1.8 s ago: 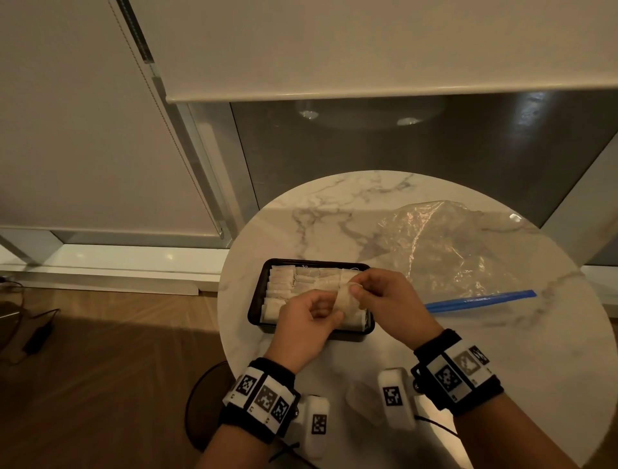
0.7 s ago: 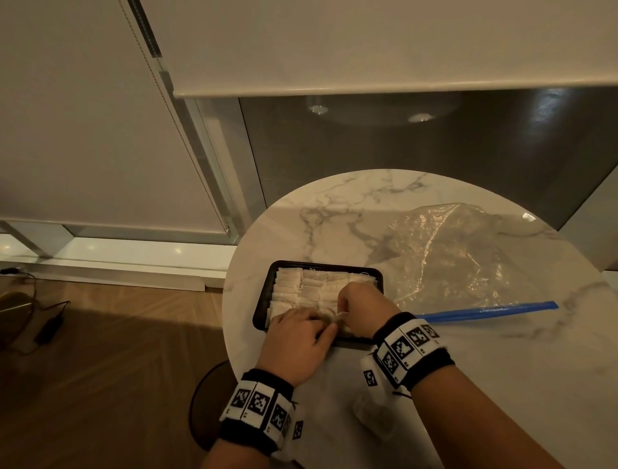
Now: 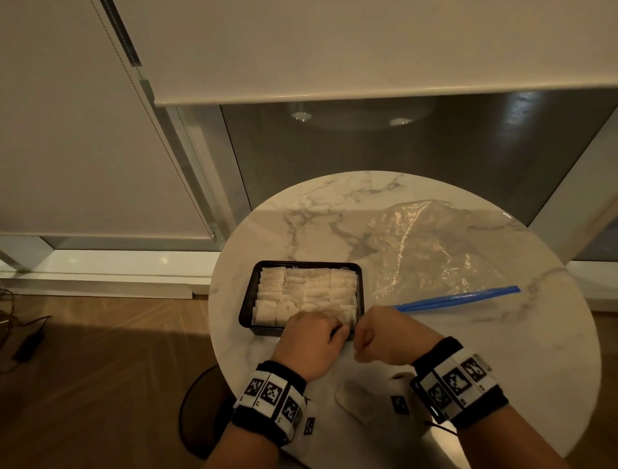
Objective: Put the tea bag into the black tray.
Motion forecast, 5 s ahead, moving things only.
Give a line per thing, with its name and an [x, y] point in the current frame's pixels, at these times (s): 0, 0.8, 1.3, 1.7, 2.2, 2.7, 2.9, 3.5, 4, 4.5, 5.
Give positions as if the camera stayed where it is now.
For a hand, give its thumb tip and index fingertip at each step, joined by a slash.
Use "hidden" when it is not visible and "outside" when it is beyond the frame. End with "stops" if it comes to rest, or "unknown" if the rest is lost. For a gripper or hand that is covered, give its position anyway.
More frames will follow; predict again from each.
white tea bag: [356, 400] [347, 391] [347, 318] [354, 284] [339, 308] [350, 299] [348, 298] [346, 314] [341, 314] hidden hidden
left hand: [348, 326]/[340, 339] [340, 312]/[342, 310] [350, 305]/[359, 305] [350, 304]/[347, 284] [349, 301]/[360, 317] [352, 300]/[365, 317] [350, 303]/[359, 320] [336, 313]/[346, 307] [335, 319]/[344, 318] [350, 321]/[351, 323] [356, 326]/[354, 328]
right hand: [357, 358]/[354, 354] [337, 386]/[343, 381] [347, 302]/[351, 303] [373, 274]/[376, 276] [347, 305]/[351, 306] [360, 287]/[360, 291] [357, 284]/[357, 285] [356, 302]/[348, 299] [350, 307]/[342, 298] [352, 298]/[346, 296] [355, 308]/[352, 283]

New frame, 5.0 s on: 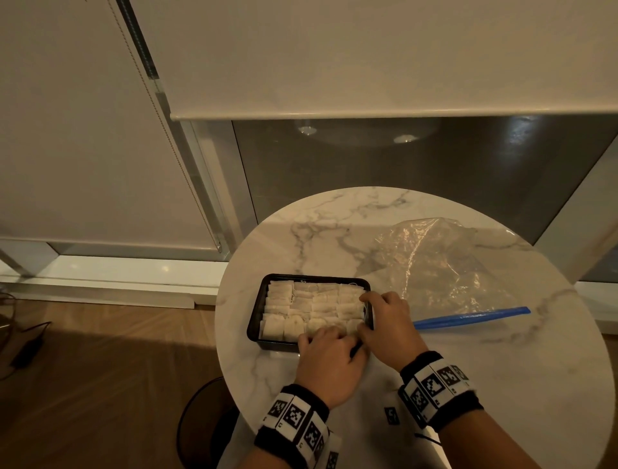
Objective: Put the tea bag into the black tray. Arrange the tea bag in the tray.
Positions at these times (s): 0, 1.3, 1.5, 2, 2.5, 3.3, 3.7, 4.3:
left hand: [365, 344]/[362, 346] [326, 336]/[323, 344] [324, 332]/[322, 344] [308, 327]/[298, 344] [309, 327]/[300, 342] [252, 318]/[248, 305] [256, 307]/[258, 301] [295, 315]/[292, 307]
right hand: [363, 325]/[360, 299] [333, 342]/[340, 354] [332, 342]/[342, 355] [319, 336]/[328, 352] [312, 334]/[323, 350] [369, 333]/[373, 321] [372, 325]/[375, 312] [400, 312]/[401, 313]

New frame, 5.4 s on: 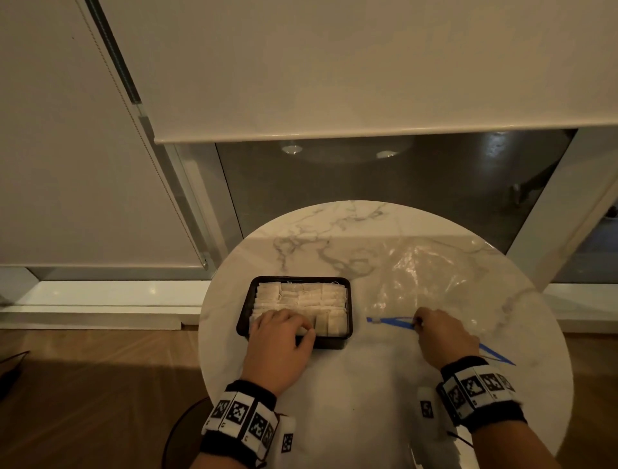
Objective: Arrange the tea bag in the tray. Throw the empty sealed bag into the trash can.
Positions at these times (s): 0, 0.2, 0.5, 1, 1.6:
clear zip bag with blue seal: [425, 293] [389, 266] [336, 260] [321, 286] [316, 281]
left hand: [314, 328]/[315, 327] [321, 319]/[318, 298] [327, 319]/[276, 246] [316, 296]/[304, 261] [324, 291]/[302, 263]
right hand: [422, 325]/[414, 326] [417, 285]/[413, 288] [356, 295]/[333, 283] [349, 273]/[330, 265] [315, 291]/[318, 250]

